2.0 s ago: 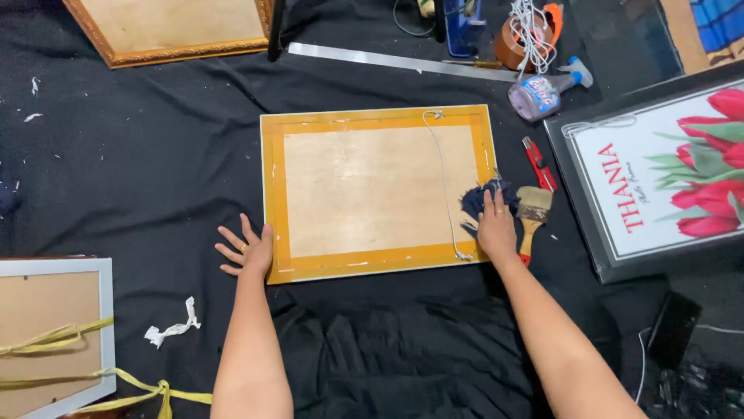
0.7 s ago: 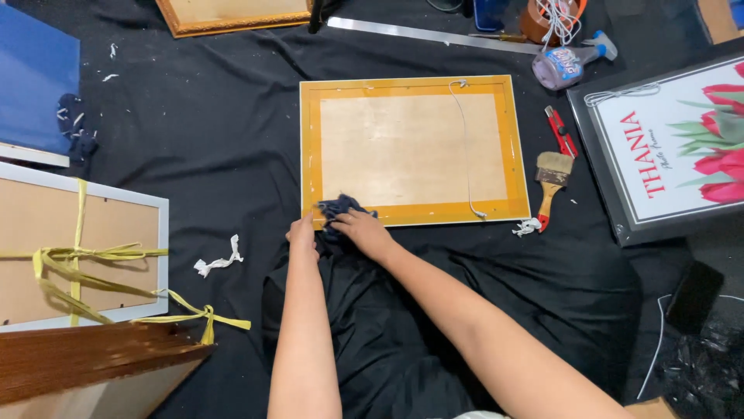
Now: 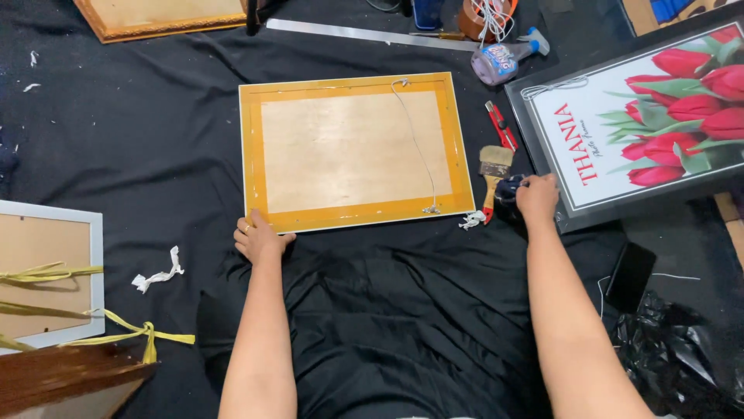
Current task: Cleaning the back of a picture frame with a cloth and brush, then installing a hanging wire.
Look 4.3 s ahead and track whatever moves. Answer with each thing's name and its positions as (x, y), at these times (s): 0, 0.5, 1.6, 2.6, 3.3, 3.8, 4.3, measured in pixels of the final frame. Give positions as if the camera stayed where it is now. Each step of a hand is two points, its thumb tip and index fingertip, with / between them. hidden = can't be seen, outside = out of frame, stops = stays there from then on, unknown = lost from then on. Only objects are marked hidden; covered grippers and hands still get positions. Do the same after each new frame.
dark blue cloth rag: (510, 193) (524, 207) stops
paintbrush with red-tipped handle: (494, 175) (493, 175) (477, 190) (427, 196) (274, 206) (496, 166) (285, 189)
left hand: (293, 234)/(254, 212) (298, 238)/(254, 219) (293, 227)/(259, 218) (226, 209)/(232, 218) (206, 213)/(213, 216) (225, 207)/(236, 208) (226, 198)/(238, 208)
right hand: (527, 184)/(524, 182) (480, 205)/(506, 193) (473, 182)/(480, 185) (429, 195)/(434, 197) (283, 195)/(288, 194) (507, 155)/(514, 161) (286, 191)/(290, 186)

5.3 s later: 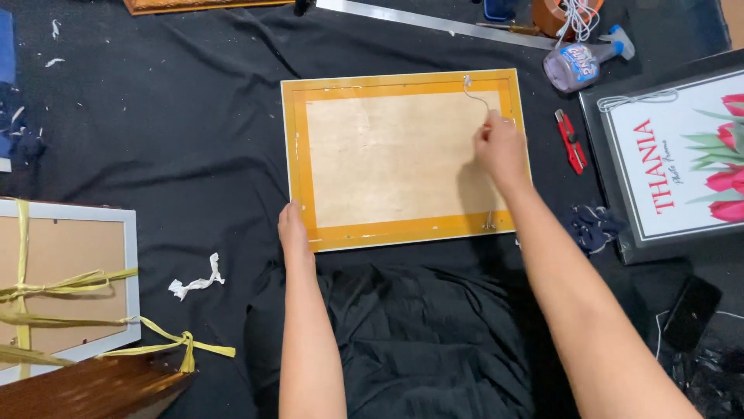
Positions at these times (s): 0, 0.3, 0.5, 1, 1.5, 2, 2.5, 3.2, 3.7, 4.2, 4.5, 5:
paintbrush with red-tipped handle: (482, 137) (313, 151) (329, 141) (531, 103) (291, 124) (485, 77) (441, 64) (392, 81) (501, 95) (293, 141) (405, 146) (484, 165)
left hand: (296, 191)/(290, 199) (299, 199)/(290, 205) (322, 205)/(292, 201) (330, 204)/(296, 199) (335, 214)/(298, 199) (347, 219)/(297, 198) (350, 221)/(296, 198) (349, 222)/(295, 199) (348, 218)/(295, 197) (350, 221)/(296, 198) (349, 220)/(296, 198) (338, 216)/(296, 196)
right hand: (483, 132)/(488, 131) (305, 157)/(314, 154) (338, 129)/(342, 128) (531, 92)/(540, 93) (291, 123)/(297, 117) (496, 60)/(503, 59) (438, 60)/(443, 59) (403, 61)/(411, 65) (503, 84)/(511, 84) (298, 129)/(301, 129) (421, 128)/(423, 130) (485, 157)/(490, 157)

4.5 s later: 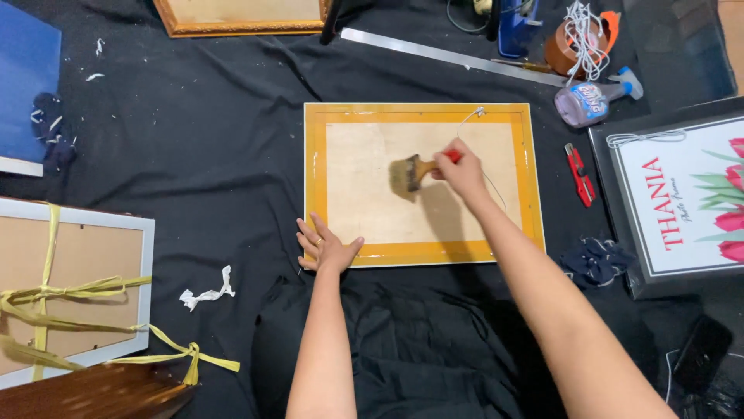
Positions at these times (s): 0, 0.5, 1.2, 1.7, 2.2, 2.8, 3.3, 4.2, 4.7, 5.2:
paintbrush with red-tipped handle: (421, 170) (498, 193) (415, 237) (524, 256) (470, 264) (397, 262) (388, 258) (441, 249) (504, 250) (311, 248)
left hand: (362, 239)/(311, 215) (352, 234)/(311, 213) (302, 229)/(303, 229) (313, 232)/(310, 233) (468, 287)/(469, 247) (409, 264)/(409, 256) (391, 266)/(391, 260) (440, 254)/(438, 250) (501, 251)/(503, 243) (313, 255)/(316, 251)
right hand: (437, 154)/(439, 155) (499, 185)/(504, 186) (426, 229)/(429, 225) (530, 249)/(535, 243) (462, 263)/(468, 263) (505, 243)/(506, 240) (483, 234)/(492, 235) (606, 239)/(659, 220) (532, 230)/(533, 227) (532, 229)/(538, 222)

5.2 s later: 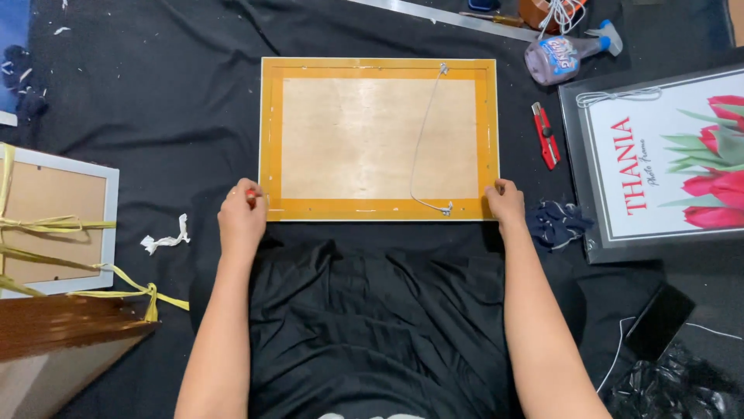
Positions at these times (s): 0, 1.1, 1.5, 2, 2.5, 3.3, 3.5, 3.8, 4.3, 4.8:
paintbrush with red-tipped handle: (252, 194) (312, 177) (333, 156) (477, 147) (270, 142) (499, 118) (441, 122) (292, 121) (401, 104) (451, 100)
left hand: (255, 202)/(258, 197) (303, 177)/(307, 169) (335, 158)/(334, 151) (479, 147)/(481, 138) (271, 141)/(273, 138) (502, 117)/(505, 110) (435, 119)/(440, 110) (285, 118)/(288, 111) (419, 111)/(418, 107) (449, 95)/(453, 87)
right hand: (488, 189)/(498, 184) (502, 185)/(504, 183) (477, 178)/(495, 172) (510, 179)/(507, 180) (494, 172)/(502, 172) stops

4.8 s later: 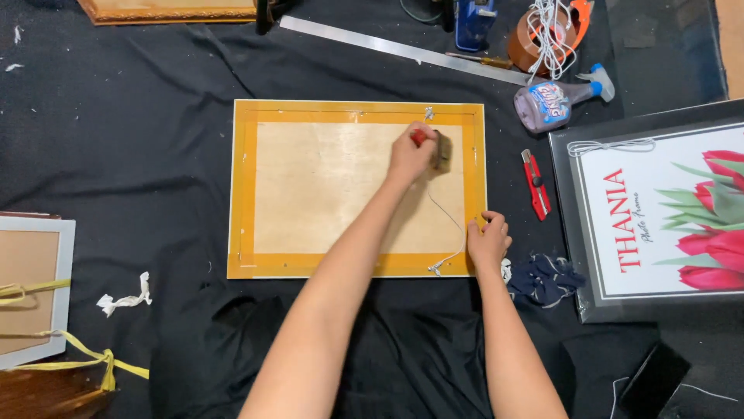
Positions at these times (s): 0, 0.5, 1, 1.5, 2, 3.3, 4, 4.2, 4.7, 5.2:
paintbrush with red-tipped handle: (432, 147) (225, 118) (455, 107) (347, 107) (312, 98) (323, 195) (397, 223) (286, 232) (386, 262) (385, 260)
left hand: (431, 142)/(435, 134) (224, 116)/(226, 112) (464, 113)/(465, 106) (333, 97)/(340, 90) (313, 99)/(311, 97) (336, 204)/(338, 197) (393, 223)/(397, 215) (285, 235)/(288, 230) (403, 281)/(402, 275) (393, 268)/(393, 263)
right hand: (474, 221)/(486, 217) (476, 220)/(488, 216) (474, 220)/(484, 216) (475, 220)/(485, 216) (475, 218)/(483, 214) (471, 223)/(478, 216) (499, 221)/(505, 217) (495, 222)/(500, 218) (493, 227)/(492, 221) (422, 260)/(401, 234)

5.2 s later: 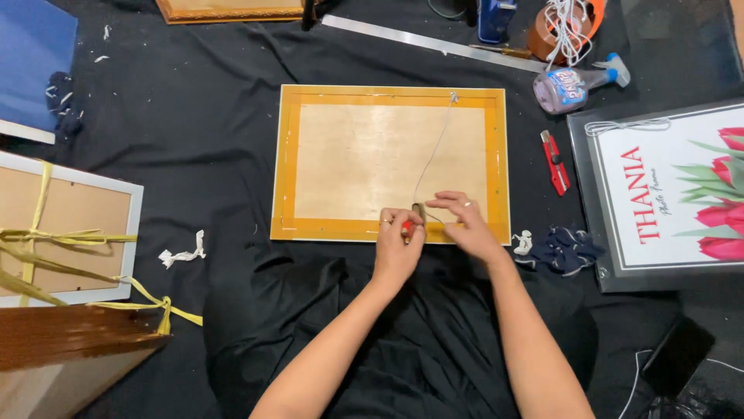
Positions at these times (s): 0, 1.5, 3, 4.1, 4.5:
paintbrush with red-tipped handle: (413, 222) (415, 222) (516, 225) (302, 207) (329, 178)
left hand: (420, 230)/(419, 225) (158, 187)/(108, 179) (302, 211)/(286, 199) (268, 197)/(271, 199) (280, 198)/(272, 196)
right hand: (446, 227)/(427, 202) (411, 221)/(413, 215) (516, 217)/(517, 215) (297, 209)/(299, 202) (330, 174)/(330, 170)

